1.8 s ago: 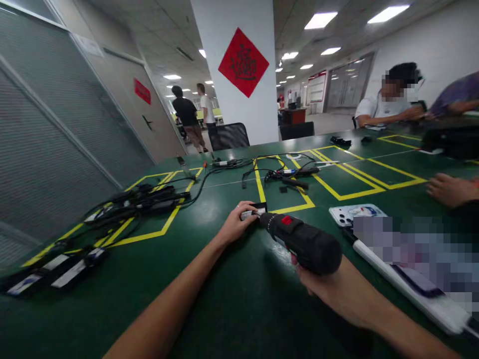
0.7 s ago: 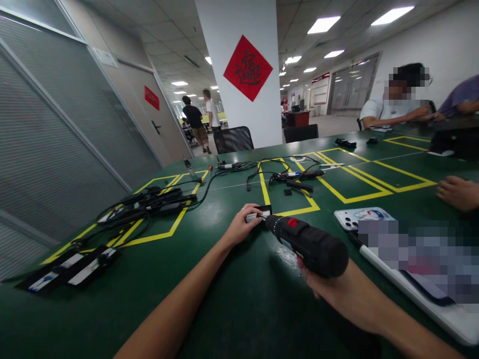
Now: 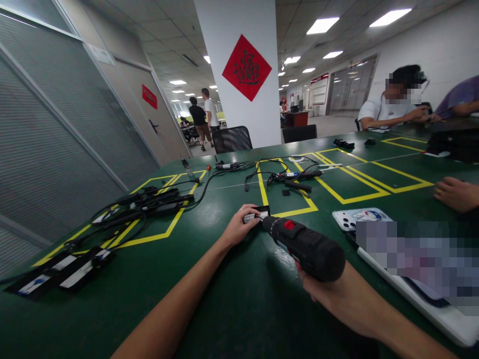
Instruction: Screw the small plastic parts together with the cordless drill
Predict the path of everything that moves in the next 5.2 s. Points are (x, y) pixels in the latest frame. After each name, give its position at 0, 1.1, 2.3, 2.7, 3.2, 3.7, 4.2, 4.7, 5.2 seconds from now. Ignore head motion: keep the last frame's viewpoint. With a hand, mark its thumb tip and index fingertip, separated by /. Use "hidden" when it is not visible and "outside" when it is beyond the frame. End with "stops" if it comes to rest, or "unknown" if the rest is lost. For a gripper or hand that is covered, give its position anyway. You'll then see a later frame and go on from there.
black and red cordless drill: (308, 249) (308, 250) (309, 255) (304, 258) (302, 264) stops
right hand: (308, 277)/(300, 278) (311, 281)/(300, 276) (314, 284)/(307, 284) (313, 284)/(296, 263) (308, 286)/(291, 238) (307, 287)/(288, 240) (308, 288)/(289, 239) (307, 289)/(294, 236) (308, 287)/(289, 238)

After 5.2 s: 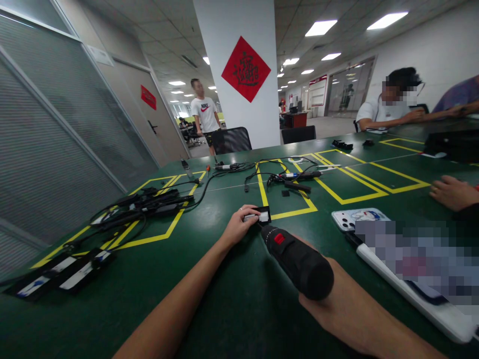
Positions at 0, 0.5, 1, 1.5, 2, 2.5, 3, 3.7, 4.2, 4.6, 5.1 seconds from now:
black and red cordless drill: (299, 263) (301, 259) (302, 258) (301, 260) (302, 258) (301, 258) (302, 258) (303, 257) (304, 256) (303, 256) (318, 295)
right hand: (308, 285)/(289, 238) (310, 286)/(291, 239) (313, 286)/(294, 256) (311, 285)/(289, 240) (313, 285)/(298, 262) (311, 284)/(300, 266) (314, 286)/(299, 262) (314, 282)/(298, 262) (316, 286)/(294, 259) (315, 287)/(296, 265) (327, 322)/(301, 255)

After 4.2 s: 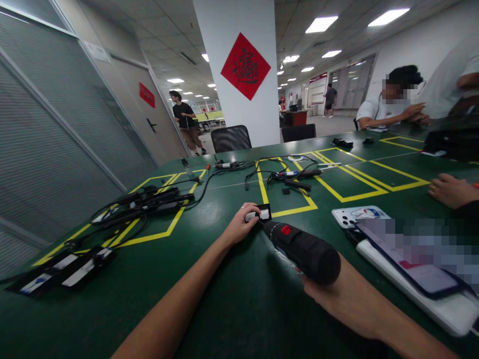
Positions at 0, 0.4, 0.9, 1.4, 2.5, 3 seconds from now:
black and red cordless drill: (305, 252) (304, 252) (319, 290) (280, 275) (277, 282) (277, 282)
left hand: (257, 218)/(261, 215) (257, 219)/(262, 215) (256, 221)/(261, 215) (261, 226)/(256, 205) (258, 223)/(261, 213) (258, 221)/(258, 209)
right hand: (317, 281)/(295, 255) (315, 283)/(297, 262) (328, 316)/(302, 251) (301, 310)/(288, 252) (263, 220)/(263, 213) (253, 210)/(254, 201)

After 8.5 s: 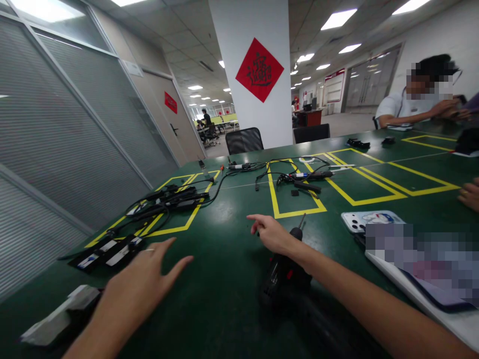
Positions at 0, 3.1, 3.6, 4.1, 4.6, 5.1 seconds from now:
black plastic part with white blocks: (64, 321) hidden hidden hidden (251, 221) (262, 222)
right hand: (248, 226)/(247, 221) (249, 229)/(249, 230) (248, 229)/(248, 230) (249, 229)/(249, 230) (259, 224)/(254, 224) (305, 308)/(294, 265)

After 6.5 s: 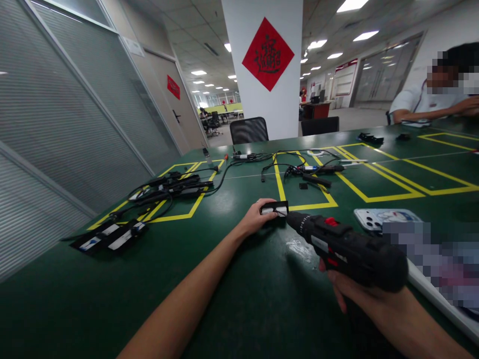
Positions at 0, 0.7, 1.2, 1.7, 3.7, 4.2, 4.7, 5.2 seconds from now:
black and red cordless drill: (352, 251) (340, 255) (337, 257) (338, 256) stops
right hand: (334, 270)/(335, 290) (326, 270)/(314, 257) (328, 272)/(314, 232) (327, 269)/(318, 235) (327, 271)/(340, 301) (326, 272)/(320, 272) (325, 275)/(318, 270) (325, 273)/(321, 278)

